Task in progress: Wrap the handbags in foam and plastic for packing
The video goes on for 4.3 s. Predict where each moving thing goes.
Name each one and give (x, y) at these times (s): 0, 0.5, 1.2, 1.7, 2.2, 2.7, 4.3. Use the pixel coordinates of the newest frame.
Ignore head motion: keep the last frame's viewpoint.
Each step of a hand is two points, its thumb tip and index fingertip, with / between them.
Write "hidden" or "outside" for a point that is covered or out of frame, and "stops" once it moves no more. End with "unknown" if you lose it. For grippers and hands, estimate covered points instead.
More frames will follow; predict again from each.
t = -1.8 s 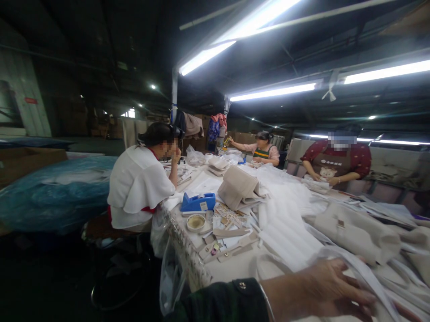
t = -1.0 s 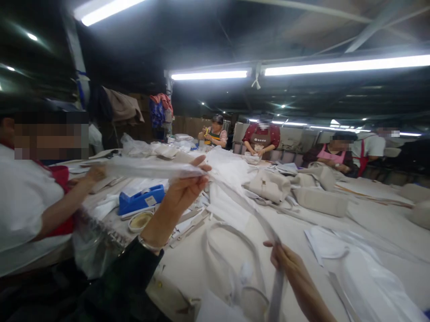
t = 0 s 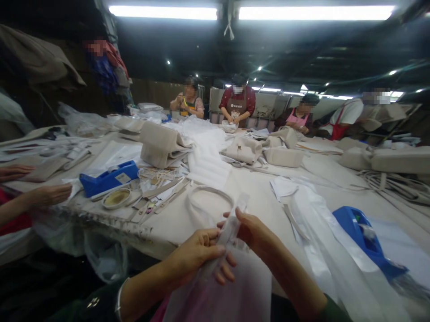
long bag strap in clear plastic sleeve: (228, 233) (238, 233) (232, 250) (223, 209) (243, 216) (239, 204) hidden
left hand: (229, 246)/(234, 243) (237, 247)/(245, 262) (206, 314)/outside (223, 205)/(229, 208) (255, 228)/(252, 223) (250, 209)/(251, 204) unknown
right hand: (237, 204)/(227, 215) (243, 194)/(240, 194) (245, 193)/(244, 190) (213, 271)/(205, 242) (236, 257)/(222, 249) (254, 218)/(244, 234) unknown

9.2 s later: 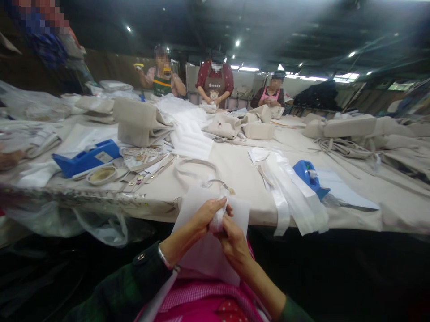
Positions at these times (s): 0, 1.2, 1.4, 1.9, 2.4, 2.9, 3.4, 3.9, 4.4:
long bag strap in clear plastic sleeve: (218, 217) (221, 213) (221, 213) (221, 212) (216, 203) (218, 202) (220, 207) (221, 219) (222, 218)
left hand: (229, 198)/(230, 210) (205, 211)/(207, 196) (205, 209)/(204, 192) (203, 195)/(199, 194) unknown
right hand: (218, 234)/(212, 228) (219, 231)/(217, 225) (217, 230)/(216, 226) (216, 223)/(215, 217) (212, 210)/(212, 207) (213, 209)/(213, 207) (216, 225)/(216, 221) (222, 239)/(217, 243) (246, 250)/(242, 247)

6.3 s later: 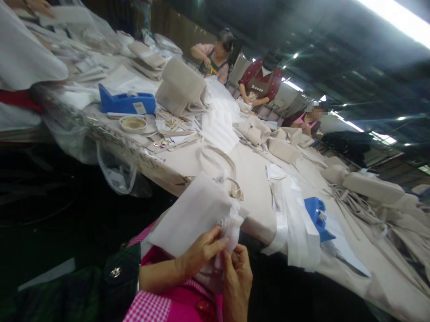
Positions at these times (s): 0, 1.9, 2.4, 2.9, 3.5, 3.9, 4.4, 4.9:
long bag strap in clear plastic sleeve: (230, 233) hidden hidden (224, 236) (223, 239) (222, 238) (219, 240) (220, 241)
narrow white paper strip: hidden (277, 192) (274, 192) (264, 192) (250, 252) (241, 247) (233, 245) (231, 246)
right hand: (226, 247)/(227, 247) (284, 202)/(279, 198) (274, 202)/(277, 203) (277, 198)/(275, 199) (264, 251)/(270, 265) (249, 242)/(252, 254) (237, 239)/(238, 250) (232, 238)/(232, 249)

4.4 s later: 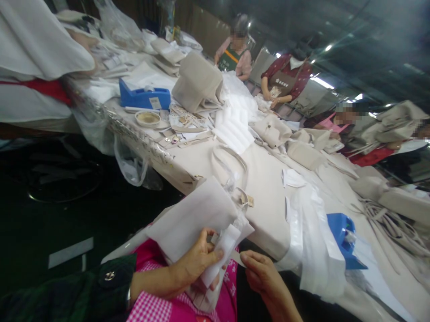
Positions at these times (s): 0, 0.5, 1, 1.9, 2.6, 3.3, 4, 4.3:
long bag strap in clear plastic sleeve: (223, 251) (224, 253) (223, 253) (217, 257) (215, 249) (215, 249) (208, 257) (206, 258)
narrow white paper strip: (238, 259) (235, 260) (245, 271) (218, 244) (214, 238) (215, 240) hidden hidden
left hand: (225, 247)/(217, 239) (227, 249)/(224, 255) (228, 250)/(226, 268) (232, 261)/(227, 258) (229, 253)/(223, 255) (227, 255)/(223, 253) unknown
right hand: (243, 253)/(244, 265) (238, 252)/(236, 263) (251, 284)/(246, 263) (231, 247)/(228, 249) (220, 243)/(215, 240) (221, 237)/(217, 241) (210, 240)/(212, 244) (211, 247)/(213, 253)

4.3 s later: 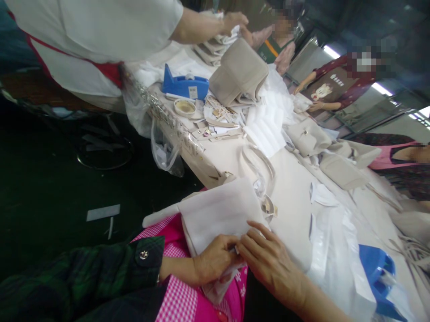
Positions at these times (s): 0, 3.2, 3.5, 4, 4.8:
long bag strap in clear plastic sleeve: (232, 259) (252, 258) (249, 255) (246, 249) (252, 258)
piece of clear tape: hidden outside (272, 267) (247, 253) (258, 264)
left hand: (254, 257)/(246, 258) (261, 262)/(244, 247) (255, 260)/(245, 243) (254, 259)/(248, 243) (253, 264)/(248, 258)
right hand: (241, 251)/(240, 258) (381, 314)/outside (282, 270)/(282, 283) (253, 260)/(250, 271) (268, 289)/(270, 279)

